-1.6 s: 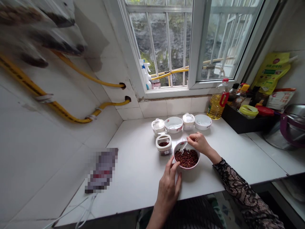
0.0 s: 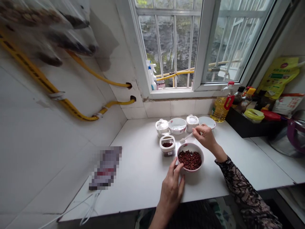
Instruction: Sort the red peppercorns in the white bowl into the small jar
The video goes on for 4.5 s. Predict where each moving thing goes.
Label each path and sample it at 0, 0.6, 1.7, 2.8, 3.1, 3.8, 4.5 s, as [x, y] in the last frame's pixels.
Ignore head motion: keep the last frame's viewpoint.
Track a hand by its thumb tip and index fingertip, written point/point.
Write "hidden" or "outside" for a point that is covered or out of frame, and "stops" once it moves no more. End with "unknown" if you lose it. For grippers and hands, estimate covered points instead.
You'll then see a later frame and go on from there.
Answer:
small white plastic spoon: [187, 137] [187, 146] [187, 147] [187, 148] [190, 147] [188, 144] [183, 136]
right hand: [192, 129]/[198, 138] [190, 136]/[197, 143] [190, 136]/[197, 143] [189, 140]/[198, 145] [193, 137]/[199, 144] [192, 134]/[198, 143] [189, 130]/[194, 137]

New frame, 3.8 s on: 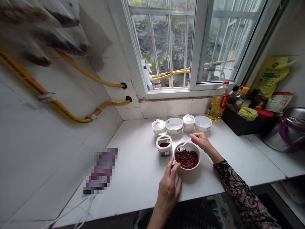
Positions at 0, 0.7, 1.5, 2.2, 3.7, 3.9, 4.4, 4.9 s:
small white plastic spoon: [184, 144] [179, 136] [183, 146] [183, 146] [187, 143] [184, 147] [185, 144] [180, 133]
right hand: [188, 134]/[194, 142] [185, 129]/[190, 137] [185, 135]/[191, 140] [185, 136]/[193, 139] [186, 136]/[194, 141] [184, 139]/[191, 144] [185, 134]/[192, 140] [185, 125]/[188, 134]

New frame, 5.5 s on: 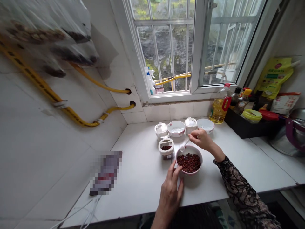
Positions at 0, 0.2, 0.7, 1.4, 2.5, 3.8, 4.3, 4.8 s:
small white plastic spoon: [186, 144] [185, 149] [186, 147] [182, 137] [185, 149] [172, 144] [185, 150] [186, 148]
right hand: [188, 134]/[196, 141] [185, 140]/[192, 146] [188, 137]/[195, 143] [186, 129]/[190, 138] [187, 139]/[193, 146] [176, 137]/[181, 145] [186, 141]/[193, 146] [188, 138]/[194, 145]

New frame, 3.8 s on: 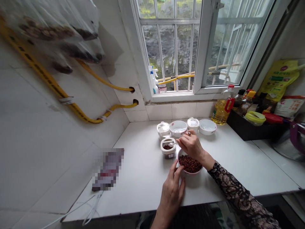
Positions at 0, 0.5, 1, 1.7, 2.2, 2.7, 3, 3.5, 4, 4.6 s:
small white plastic spoon: [174, 143] [186, 150] [188, 148] [187, 145] [175, 143] [189, 149] [189, 149] [188, 148] [183, 138] [189, 143]
right hand: [179, 137]/[183, 144] [187, 141]/[195, 147] [190, 138]/[196, 145] [188, 136]/[194, 144] [179, 137]/[182, 144] [189, 140]/[197, 147] [191, 139]/[197, 146] [191, 138]/[196, 146] [188, 130]/[191, 140] [192, 133]/[199, 140]

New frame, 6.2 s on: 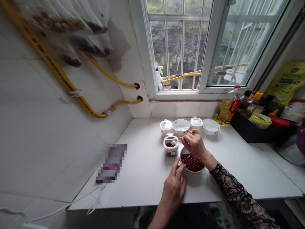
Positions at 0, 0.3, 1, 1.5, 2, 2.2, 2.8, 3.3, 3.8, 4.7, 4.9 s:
small white plastic spoon: [177, 142] [189, 137] [191, 149] [190, 145] [177, 141] [188, 136] [190, 148] [191, 148] [191, 147] [176, 141] [187, 138]
right hand: [182, 136]/[185, 143] [196, 129]/[201, 138] [194, 138]/[200, 146] [193, 135]/[199, 144] [182, 135]/[186, 143] [194, 130]/[199, 139] [192, 139]/[200, 146] [194, 137]/[200, 146] [193, 137]/[199, 145] [181, 136]/[185, 143] [193, 131]/[199, 141]

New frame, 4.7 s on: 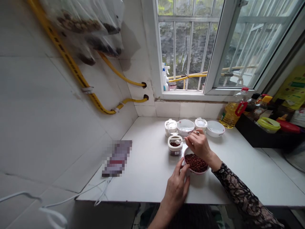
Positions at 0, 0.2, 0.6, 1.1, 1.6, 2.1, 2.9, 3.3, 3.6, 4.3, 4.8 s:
small white plastic spoon: [181, 141] [192, 139] [193, 151] [195, 150] [193, 150] [193, 150] [195, 147] [184, 136] [189, 137] [195, 149] [195, 149]
right hand: [186, 136]/[190, 144] [198, 132]/[203, 142] [196, 142]/[204, 149] [198, 141]/[206, 148] [197, 142]/[204, 149] [197, 141]/[204, 149] [198, 138]/[204, 147] [190, 131]/[194, 140] [195, 132]/[200, 141] [198, 141]/[206, 148] [198, 140]/[206, 148]

